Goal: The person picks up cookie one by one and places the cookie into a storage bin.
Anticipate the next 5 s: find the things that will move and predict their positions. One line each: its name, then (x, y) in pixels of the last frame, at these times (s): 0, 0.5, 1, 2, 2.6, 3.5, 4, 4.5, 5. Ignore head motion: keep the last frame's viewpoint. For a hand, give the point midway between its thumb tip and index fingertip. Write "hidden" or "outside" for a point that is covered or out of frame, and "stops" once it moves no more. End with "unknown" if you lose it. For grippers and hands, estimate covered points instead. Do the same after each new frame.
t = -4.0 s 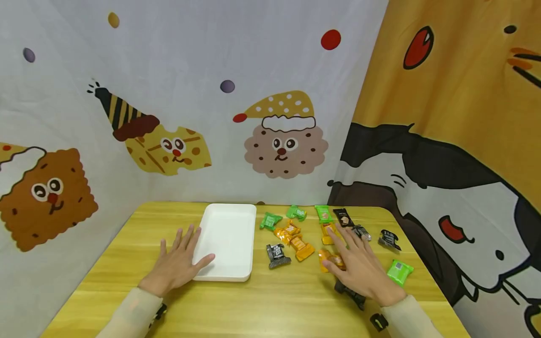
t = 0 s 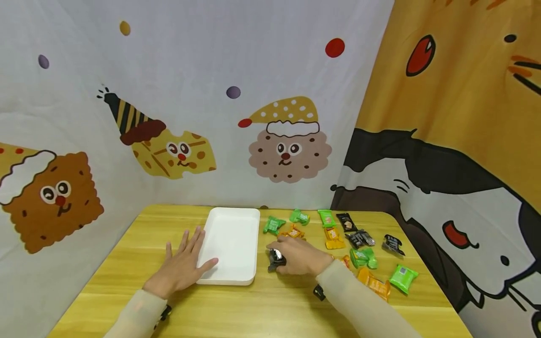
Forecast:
black wrapped cookie: (276, 258) (274, 251) (263, 242) (225, 243) (215, 246) stops
right hand: (273, 261) (270, 251) (259, 243) (223, 242) (213, 248) (232, 251) (252, 260) (271, 274) (298, 279)

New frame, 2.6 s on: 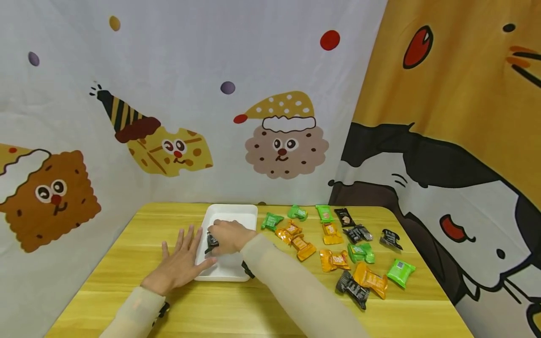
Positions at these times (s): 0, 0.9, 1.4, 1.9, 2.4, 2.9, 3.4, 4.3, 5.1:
black wrapped cookie: (353, 289) (353, 289) (353, 289) (353, 289) (353, 289) (351, 287) (350, 285) (347, 285) (342, 280)
right hand: (211, 245) (229, 247) (249, 256) (269, 270) (295, 275) (325, 277) (343, 283) (342, 286) (336, 278)

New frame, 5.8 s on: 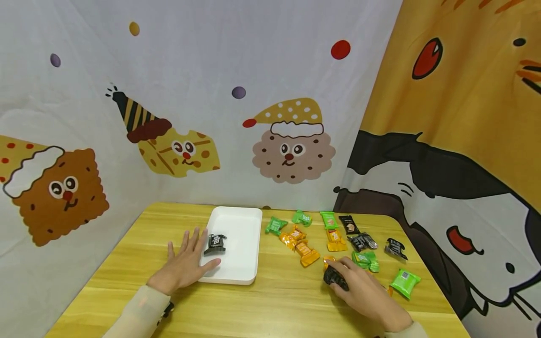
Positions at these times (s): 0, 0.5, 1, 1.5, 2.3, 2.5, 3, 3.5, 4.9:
black wrapped cookie: (336, 278) (330, 274) (324, 268) (312, 261) (288, 248) (282, 246) (269, 240) (253, 233) (231, 229)
right hand: (329, 275) (325, 271) (319, 263) (307, 257) (283, 246) (277, 244) (265, 240) (250, 233) (231, 230)

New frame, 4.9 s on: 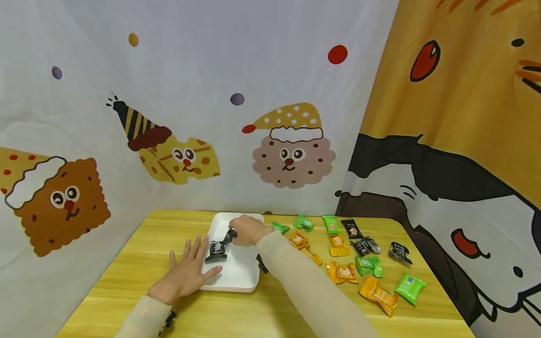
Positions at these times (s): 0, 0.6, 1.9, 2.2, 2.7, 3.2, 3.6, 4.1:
right hand: (232, 236) (229, 235) (255, 255) (269, 258) (300, 258) (333, 251) (355, 244) (375, 241)

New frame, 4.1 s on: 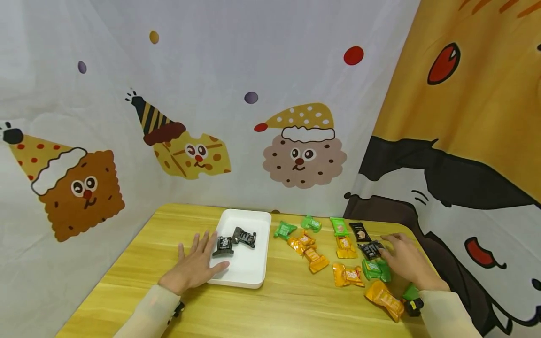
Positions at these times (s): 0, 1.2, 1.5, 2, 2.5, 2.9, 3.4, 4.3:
black wrapped cookie: hidden (404, 252) (403, 252) (402, 253) (402, 253) (401, 252) (394, 249) (364, 246)
right hand: (384, 245) (398, 249) (396, 251) (396, 254) (397, 255) (395, 252) (389, 248) (358, 245)

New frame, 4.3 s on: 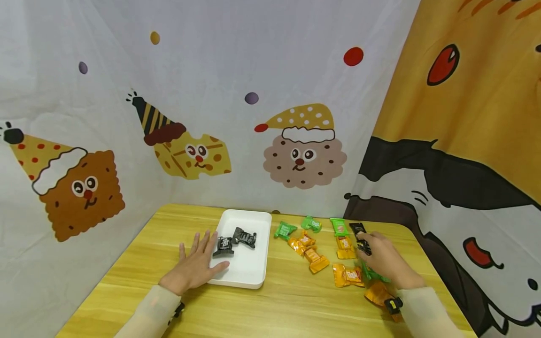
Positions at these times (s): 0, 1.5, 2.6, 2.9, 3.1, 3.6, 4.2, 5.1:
black wrapped cookie: (364, 246) (288, 231) hidden hidden (255, 227) (258, 231) stops
right hand: (359, 246) (281, 232) (246, 228) (246, 227) (250, 227) (267, 233) (307, 252) (361, 264)

